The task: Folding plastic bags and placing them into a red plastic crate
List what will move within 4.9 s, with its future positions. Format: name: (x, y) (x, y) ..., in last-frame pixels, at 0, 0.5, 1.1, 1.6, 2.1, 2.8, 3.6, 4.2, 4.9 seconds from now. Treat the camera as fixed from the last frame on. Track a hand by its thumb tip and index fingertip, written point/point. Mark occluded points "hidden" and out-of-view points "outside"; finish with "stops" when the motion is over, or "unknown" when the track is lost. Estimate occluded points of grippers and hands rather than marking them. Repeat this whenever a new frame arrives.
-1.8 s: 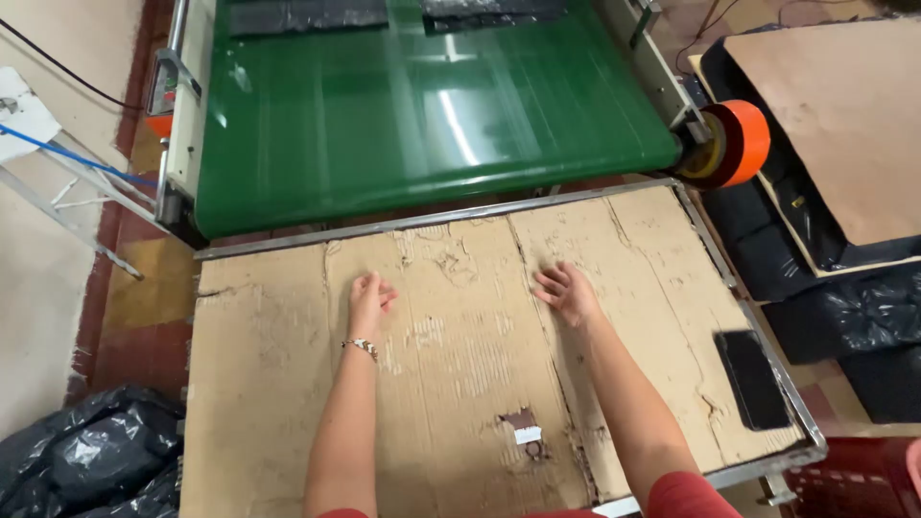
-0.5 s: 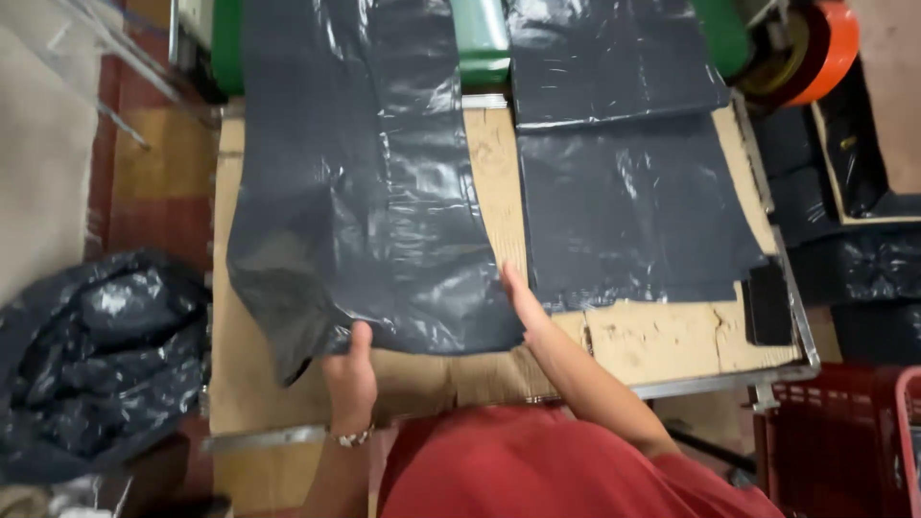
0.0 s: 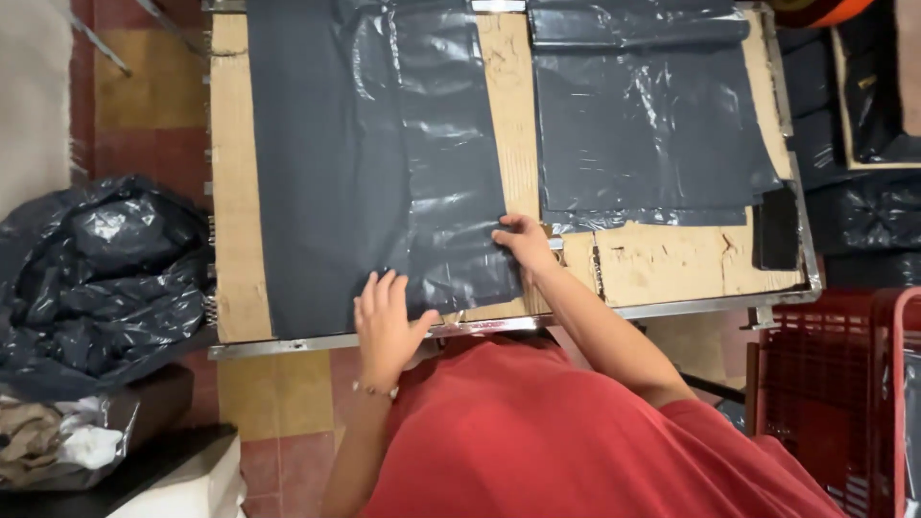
black plastic bag: (377, 144) (377, 161) (378, 169) (383, 159) (412, 258) (410, 117) (411, 114) (415, 172) (422, 183)
left hand: (432, 314)/(405, 280) (480, 305)/(468, 277) (496, 310)/(483, 288) (424, 304)/(407, 283) (152, 476)/(128, 469) (299, 97)/(297, 111) (411, 117)/(398, 98) (289, 133)/(305, 133) (383, 290)/(374, 286)
right hand: (489, 237)/(498, 218) (490, 233)/(498, 227) (491, 237)/(495, 239) (506, 215)/(518, 186) (626, 307)/(617, 306) (488, 34)/(496, 36) (464, 15)/outside (510, 180)/(508, 174) (447, 269)/(433, 237)

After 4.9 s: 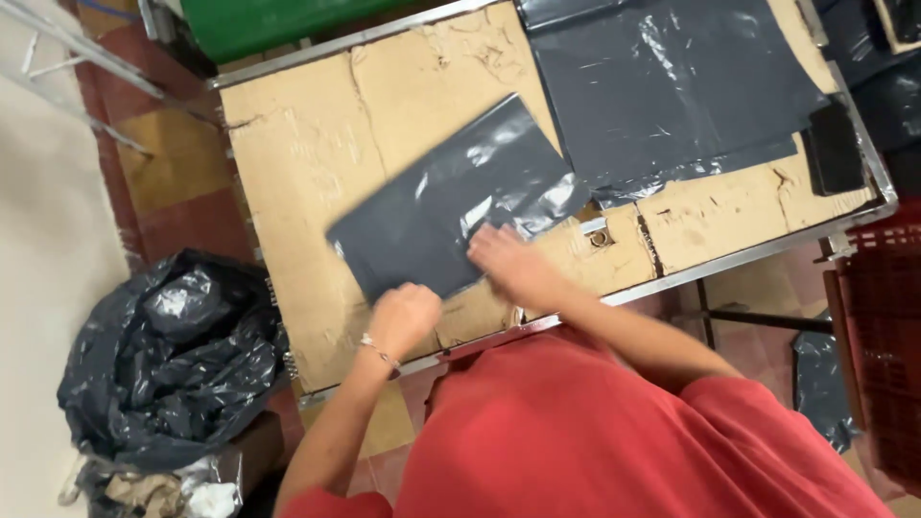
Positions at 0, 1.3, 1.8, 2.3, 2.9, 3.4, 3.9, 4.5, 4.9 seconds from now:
black plastic bag: (453, 201) (401, 231) stops
black plastic bag: (669, 79) (618, 50) (618, 47) (638, 13) (733, 183) (615, 102) (602, 117) (629, 156) (623, 167)
left hand: (440, 312)/(431, 310) (541, 180)/(522, 165) (646, 204)/(624, 157) (618, 175)/(624, 153) (780, 385)/(752, 394) outside (574, 61)/(547, 31) (500, 106)/(538, 103) (538, 142)/(506, 127)
right hand: (497, 278)/(477, 251) (752, 103)/(776, 94) (738, 90)/(776, 73) (815, 11)/outside outside outside outside (799, 62)/(807, 54) (786, 176)/(772, 144)

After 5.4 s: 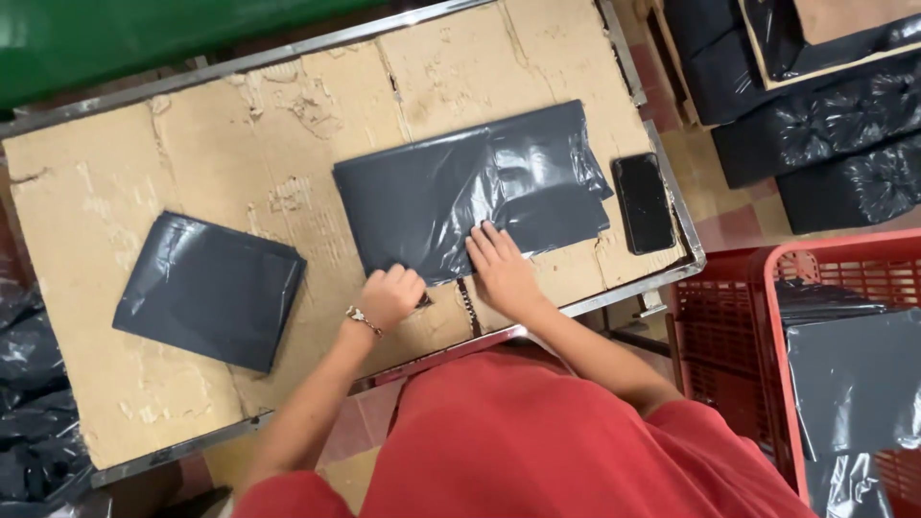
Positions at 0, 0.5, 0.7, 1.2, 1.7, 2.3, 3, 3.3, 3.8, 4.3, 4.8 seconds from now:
black plastic bag: (472, 194) (514, 227) (524, 214) (528, 204) (523, 211) (372, 241) (229, 275) (197, 317) (600, 368) outside (827, 504)
left hand: (425, 282)/(419, 285) (459, 203)/(466, 229) (457, 216)/(449, 226) (473, 212)/(472, 199) (485, 175)/(467, 153) (297, 250)/(268, 229) (193, 234)/(169, 220) (199, 269)/(192, 243) (580, 327)/(568, 254) (840, 486)/(862, 460) (776, 473)/(781, 467)
right hand: (478, 275)/(463, 240) (535, 287)/(529, 289) (561, 254)/(557, 269) (575, 172)/(584, 141) (569, 233)/(569, 227) (439, 224)/(447, 206) (267, 272)/(280, 259) (203, 315)/(237, 226) (647, 402)/(648, 394) outside (840, 517)/outside

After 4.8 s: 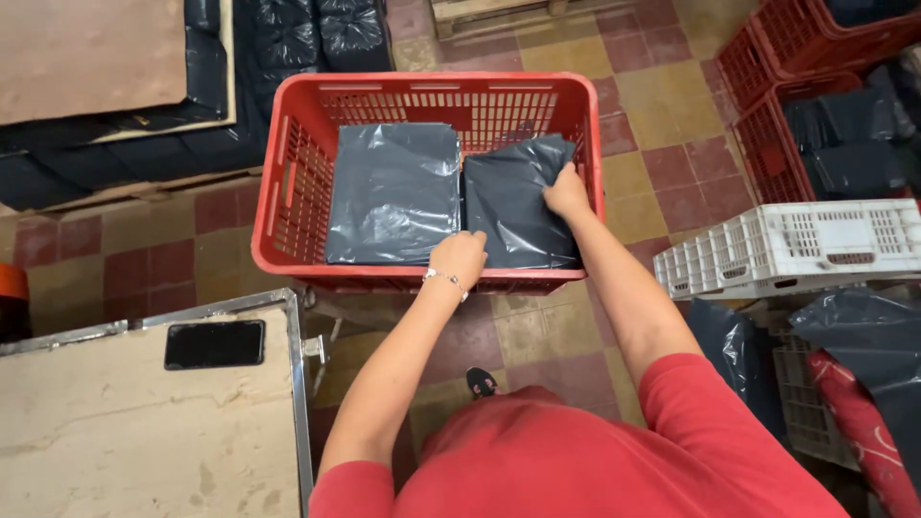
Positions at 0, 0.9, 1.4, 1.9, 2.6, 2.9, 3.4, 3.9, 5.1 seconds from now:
left hand: (479, 253)/(476, 246) outside outside outside unknown
right hand: (543, 186)/(567, 154) (233, 465)/(225, 459) outside outside outside outside outside outside outside

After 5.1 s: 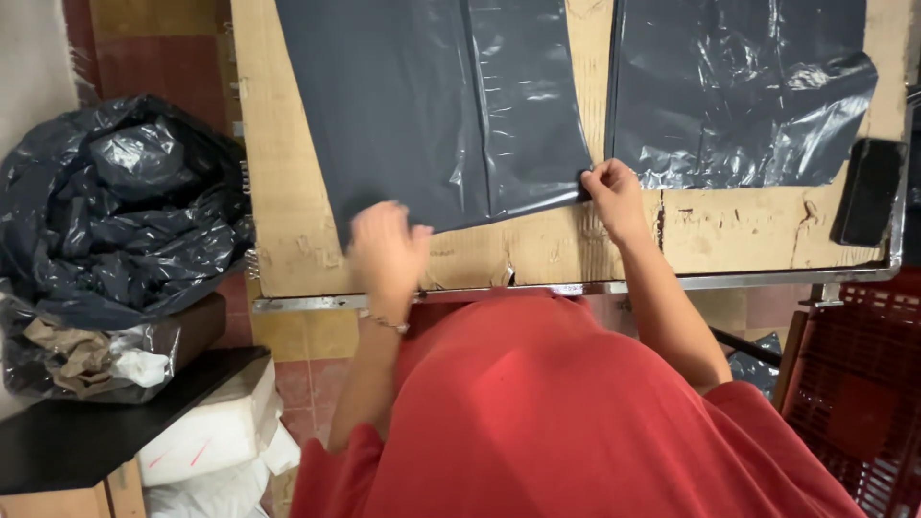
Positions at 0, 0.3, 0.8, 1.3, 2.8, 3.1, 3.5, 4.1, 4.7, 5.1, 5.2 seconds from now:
black plastic bag: (439, 101) (452, 105) (444, 82) (450, 93) (469, 181) (475, 167) (460, 209) (472, 198) (419, 204) stops
black plastic bag: (737, 86) (737, 86) (737, 86) (737, 86) (737, 86) (737, 86) (737, 86) (737, 86) outside outside outside
left hand: (414, 232)/(405, 220) (495, 219)/(490, 225) (481, 193)/(465, 165) (515, 112)/(501, 69) (476, 152)/(467, 109) (430, 211)/(393, 157) (449, 306)/(435, 300) (397, 211)/(380, 191) (664, 111)/(617, 116) (647, 109)/(620, 92) (672, 151)/(665, 113)
right hand: (585, 175)/(590, 180) (608, 163)/(616, 152) (528, 170)/(526, 137) outside (475, 153)/(477, 110) (549, 128)/(575, 79) (455, 289)/(443, 273) (585, 237)/(569, 229) (882, 74)/(895, 62) (891, 86)/outside outside

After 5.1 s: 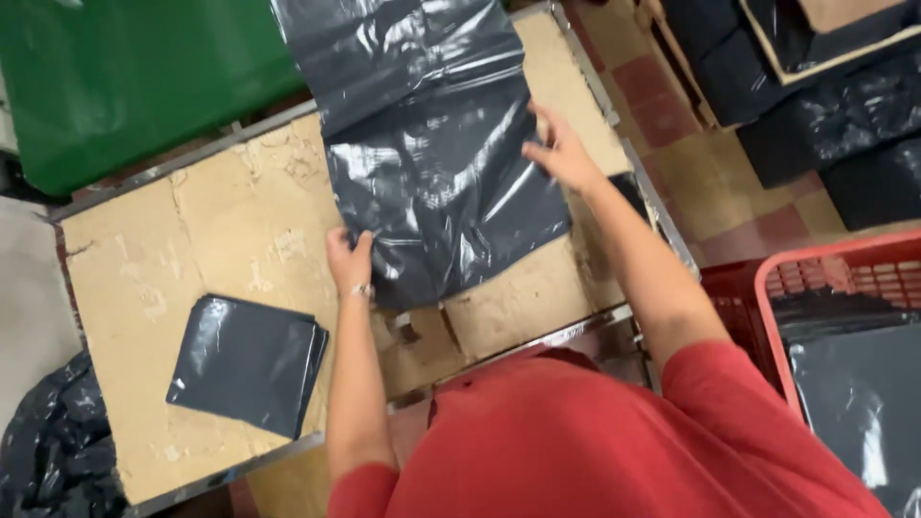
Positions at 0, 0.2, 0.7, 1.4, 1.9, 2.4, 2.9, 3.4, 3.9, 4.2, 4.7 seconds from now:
black plastic bag: (424, 122) (422, 153) (414, 226) (419, 156) (409, 150) (416, 156) (422, 207) (431, 216) (427, 228) (438, 239) (469, 247)
left hand: (368, 233)/(345, 228) (342, 276)/(322, 252) (278, 377)/(277, 365) (331, 153)/(305, 154) (422, 181)/(396, 152) (417, 172)/(402, 155) (299, 190)/(342, 186) (349, 217)/(314, 199) (414, 285)/(383, 242) (436, 332)/(425, 328) (417, 237)/(425, 245)
right hand: (528, 147)/(532, 105) (538, 184)/(532, 149) (649, 320)/(601, 195) (493, 89)/(503, 87) (444, 88)/(455, 56) (447, 53)/(476, 35) (504, 192)/(517, 182) (546, 197)/(543, 208) (477, 190)/(477, 156) (449, 335)/(430, 288) (531, 274)/(519, 271)

